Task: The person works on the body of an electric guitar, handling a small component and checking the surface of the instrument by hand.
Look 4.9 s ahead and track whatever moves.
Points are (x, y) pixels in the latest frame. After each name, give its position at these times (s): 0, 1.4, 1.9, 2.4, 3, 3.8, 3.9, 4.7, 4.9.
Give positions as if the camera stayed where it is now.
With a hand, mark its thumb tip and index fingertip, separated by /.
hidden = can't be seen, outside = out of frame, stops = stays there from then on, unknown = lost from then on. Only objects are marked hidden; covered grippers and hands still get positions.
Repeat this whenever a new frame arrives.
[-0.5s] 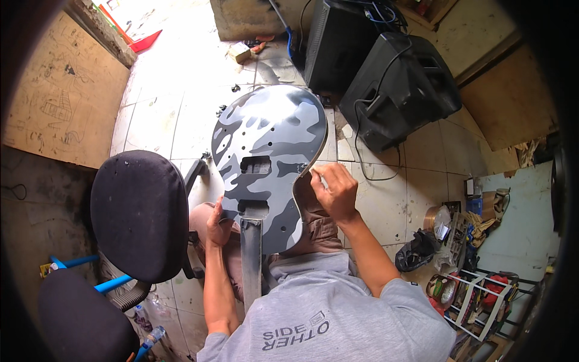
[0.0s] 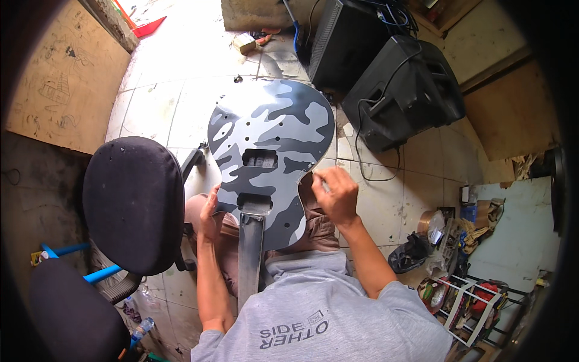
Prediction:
small thin metal blade: (313, 173) (306, 179) (302, 186) (308, 234) (310, 230) (311, 218) (311, 224) (307, 202) (310, 222)
left hand: (211, 195)/(221, 183) (212, 193)/(224, 182) (209, 192)/(224, 181) (228, 227)/(243, 212) (270, 249)/(260, 229) stops
right hand: (316, 178)/(318, 176) (313, 187)/(312, 181) (310, 190)/(308, 185) (314, 237)/(315, 234) (315, 232)/(314, 228) (315, 220)/(315, 218) (315, 223)/(315, 221) (313, 207)/(312, 205) (315, 222)/(315, 219)

